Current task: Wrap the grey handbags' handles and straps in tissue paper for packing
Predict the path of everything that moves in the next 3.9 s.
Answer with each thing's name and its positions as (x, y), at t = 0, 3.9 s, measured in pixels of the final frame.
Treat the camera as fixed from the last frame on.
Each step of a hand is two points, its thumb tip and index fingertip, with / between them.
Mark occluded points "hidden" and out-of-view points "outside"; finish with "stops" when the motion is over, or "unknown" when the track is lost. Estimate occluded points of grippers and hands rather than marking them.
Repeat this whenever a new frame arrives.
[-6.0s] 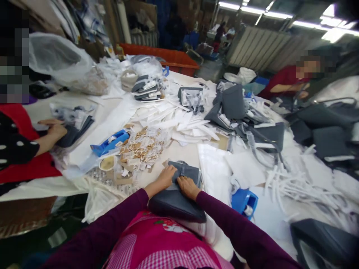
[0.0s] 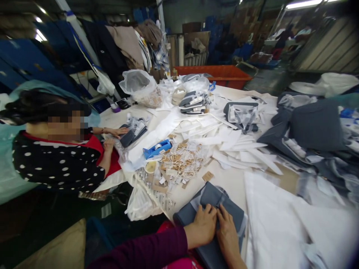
left hand: (217, 229)/(218, 215) (149, 156)/(148, 160)

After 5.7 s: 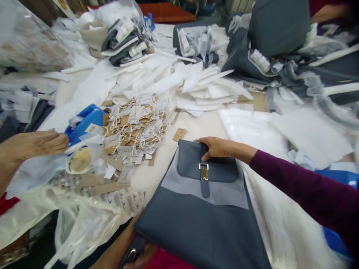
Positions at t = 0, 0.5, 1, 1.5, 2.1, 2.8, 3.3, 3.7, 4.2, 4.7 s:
grey handbag with buckle flap: (203, 202) outside outside outside outside stops
right hand: (204, 160)/(198, 148) outside outside outside unknown

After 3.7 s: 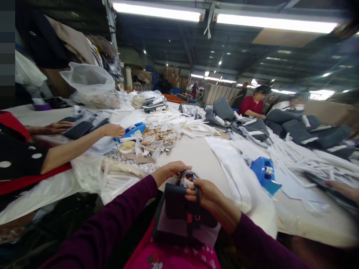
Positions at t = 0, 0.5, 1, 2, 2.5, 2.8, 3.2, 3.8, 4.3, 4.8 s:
grey leather tag with loop strap: (196, 196) (196, 185) (200, 168) (191, 160) (194, 160) (192, 158) (192, 160) (190, 161) stops
left hand: (194, 168)/(189, 178) (190, 157)/(187, 159) (196, 154)/(189, 158) (193, 152)/(187, 156) (193, 152)/(188, 156) (196, 152)/(190, 155) (195, 153)/(189, 156) (191, 154)/(187, 157) stops
right hand: (192, 183)/(189, 181) (199, 188)/(196, 181) (201, 165)/(198, 170) (192, 163)/(191, 167) (193, 162)/(192, 167) (193, 162)/(193, 165) (194, 162)/(193, 167) (192, 165)/(192, 166) stops

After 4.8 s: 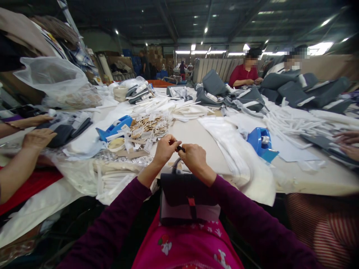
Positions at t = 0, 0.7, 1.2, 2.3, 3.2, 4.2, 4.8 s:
left hand: (182, 142)/(176, 145) (180, 144)/(179, 145) (182, 145)/(181, 147) (179, 147)/(178, 145) (177, 148)/(183, 146) (181, 148)/(184, 150) (173, 142)/(178, 143)
right hand: (181, 150)/(183, 153) (181, 150)/(182, 153) (183, 150)/(183, 152) (180, 152)/(182, 151) (185, 151)/(184, 150) (187, 150)/(187, 149) (189, 156)/(185, 159)

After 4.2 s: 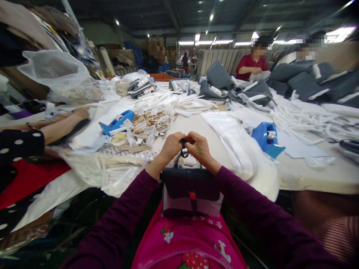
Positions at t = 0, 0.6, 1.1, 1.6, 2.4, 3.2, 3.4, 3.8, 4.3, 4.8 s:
grey leather tag with loop strap: (183, 147) (181, 142) (187, 134) (187, 134) (187, 161) stops
white tissue paper sheet: hidden hidden hidden hidden hidden hidden hidden (71, 150) (128, 144) (173, 193)
left hand: (183, 142)/(186, 144) (174, 137)/(180, 137) (181, 135)/(180, 128) (191, 152)/(194, 151) (154, 156)/(158, 150) (85, 141)/(90, 143) (83, 143)/(90, 143) (73, 140)/(83, 139) (114, 151)/(116, 146) (159, 187)/(165, 181)
right hand: (188, 144)/(189, 144) (190, 151)/(186, 154) (185, 141)/(189, 147) (186, 140)/(186, 143) unknown

